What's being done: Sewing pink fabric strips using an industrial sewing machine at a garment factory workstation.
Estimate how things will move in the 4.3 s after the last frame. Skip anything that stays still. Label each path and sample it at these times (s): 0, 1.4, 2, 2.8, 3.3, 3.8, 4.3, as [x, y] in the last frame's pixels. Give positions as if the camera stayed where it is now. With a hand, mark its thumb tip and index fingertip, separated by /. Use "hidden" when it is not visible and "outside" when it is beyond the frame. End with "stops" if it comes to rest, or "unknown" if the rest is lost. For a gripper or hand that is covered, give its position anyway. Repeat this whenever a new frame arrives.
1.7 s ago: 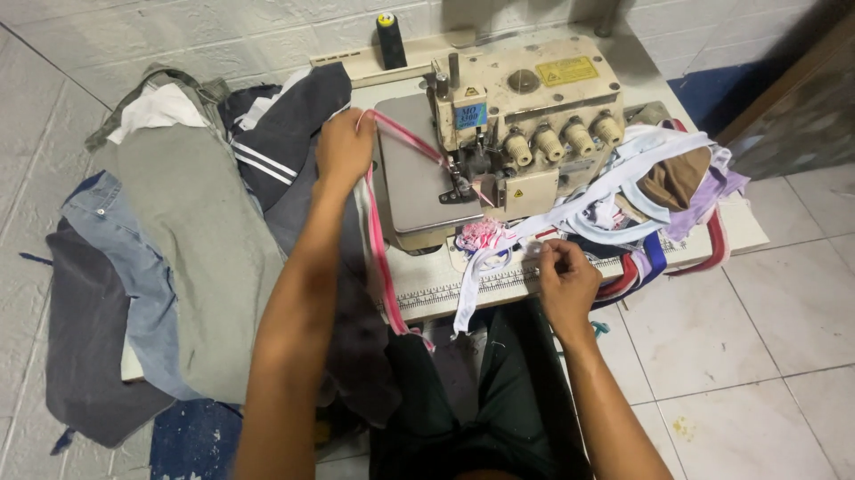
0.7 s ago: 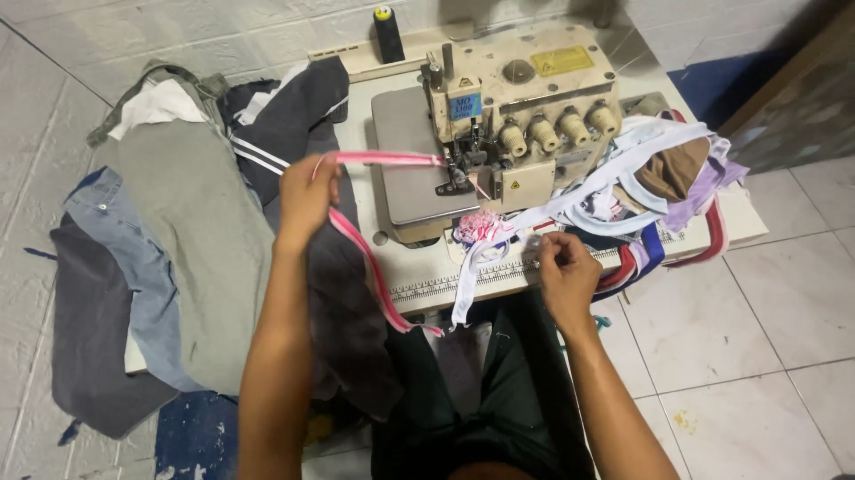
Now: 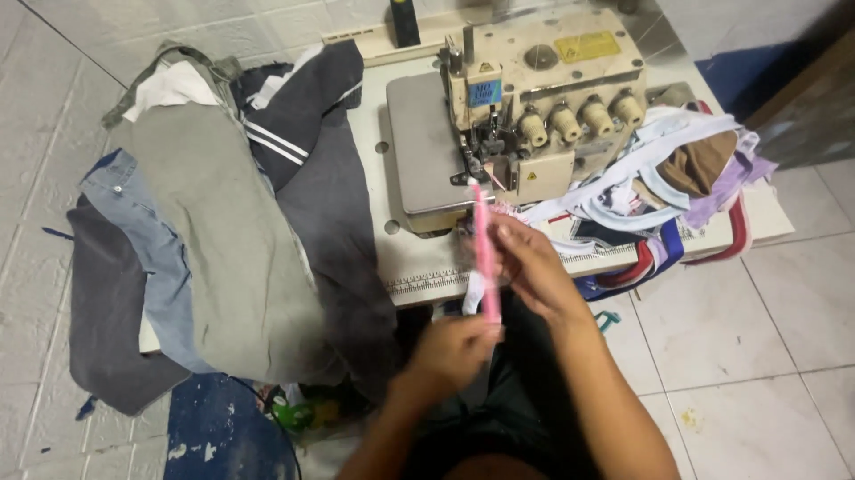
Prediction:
pink fabric strip: [488, 273] [494, 258] [503, 288] [585, 173] [585, 173] [585, 173] hidden
white fabric strip: [585, 191] [585, 191] [585, 191] [631, 171] [580, 203] [775, 180] [601, 255]
left hand: [498, 332]/[495, 347] [398, 230]/[400, 213] [383, 291]/[401, 308] [516, 378]/[527, 353] [505, 388]/[514, 366] [553, 340]/[546, 292] [449, 325]/[462, 316]
right hand: [499, 233]/[479, 219] [548, 303]/[536, 301] [621, 259]/[618, 251] [679, 174]/[681, 157] [680, 123]/[678, 118] [740, 234]/[741, 216] [732, 205]/[741, 207]

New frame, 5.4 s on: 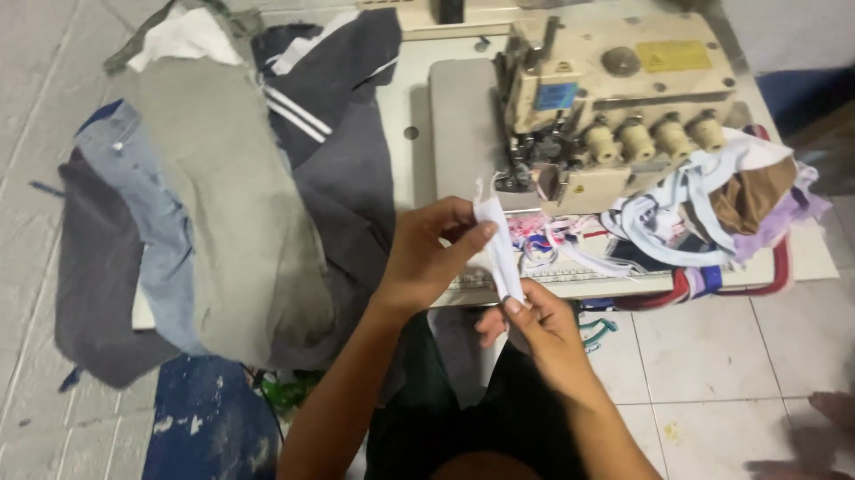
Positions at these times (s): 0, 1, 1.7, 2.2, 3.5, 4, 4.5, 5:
white fabric strip: [500, 251] [537, 263] [538, 261] [534, 260] [535, 246] [538, 266] [544, 265] [544, 263]
left hand: [492, 226]/[488, 234] [529, 210]/[524, 193] [531, 208]/[517, 199] [428, 215]/[429, 214] [418, 227]/[421, 225] [426, 226]/[425, 232] stops
right hand: [508, 305]/[495, 299] [544, 313]/[520, 314] [545, 311]/[520, 310] [537, 323]/[516, 331] [542, 304]/[524, 320] [549, 344]/[523, 369] [563, 341]/[537, 364] [561, 340]/[538, 364]

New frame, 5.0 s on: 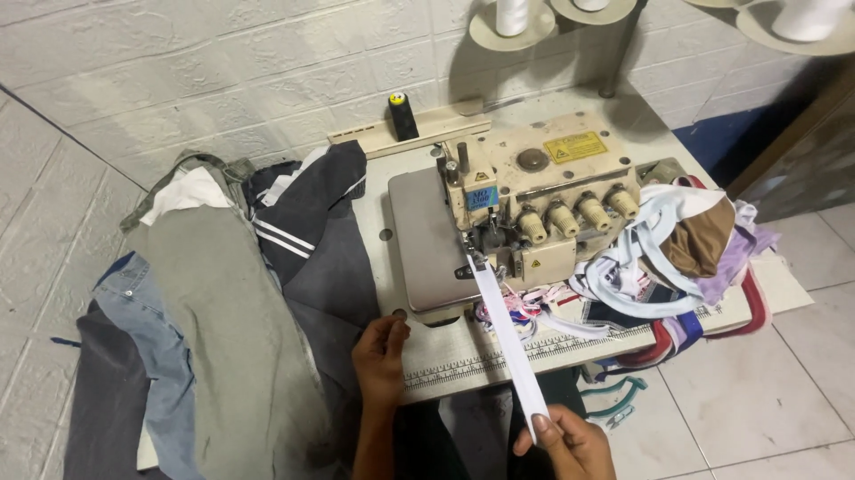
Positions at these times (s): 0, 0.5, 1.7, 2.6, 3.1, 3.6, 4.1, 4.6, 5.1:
white fabric strip: [508, 340] [507, 340] [507, 341] [509, 340] [504, 334] [504, 327] [498, 310] [491, 292] [488, 282]
left hand: [400, 324]/[403, 320] [399, 324]/[403, 320] [401, 324]/[404, 321] [401, 325]/[404, 320] [399, 325]/[403, 319] [402, 325]/[404, 320] [400, 326]/[402, 320] [400, 326]/[402, 320] [384, 315]/[389, 315]
right hand: [536, 416]/[521, 445] [535, 420]/[521, 443] [537, 414]/[523, 437] [537, 414]/[526, 422] [532, 408]/[522, 421] [532, 397]/[523, 409] [525, 386]/[517, 392] [511, 361]/[504, 367] [496, 328]/[492, 340]

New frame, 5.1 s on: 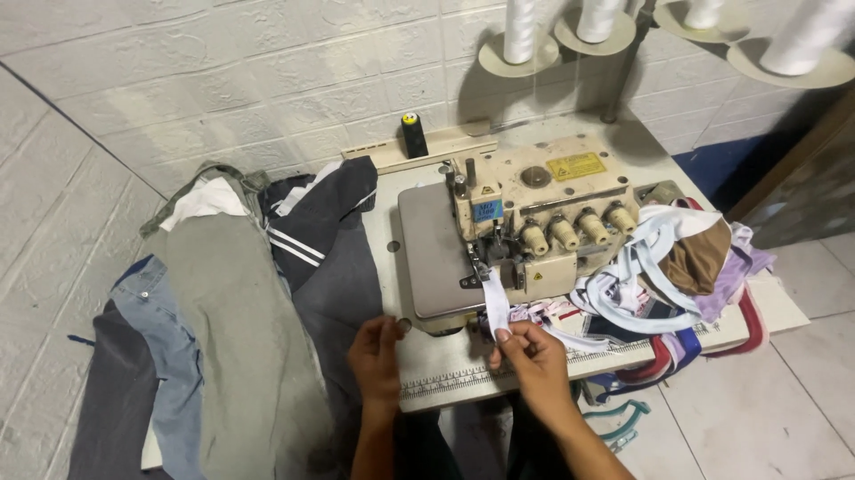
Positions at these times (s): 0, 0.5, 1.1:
white fabric strip: [493, 289] [488, 289] [440, 173]
left hand: [391, 319]/[396, 321] [407, 273]/[415, 274] [414, 178]/[421, 167]
right hand: [500, 334]/[495, 346] [488, 318]/[483, 340] [543, 333]/[536, 334]

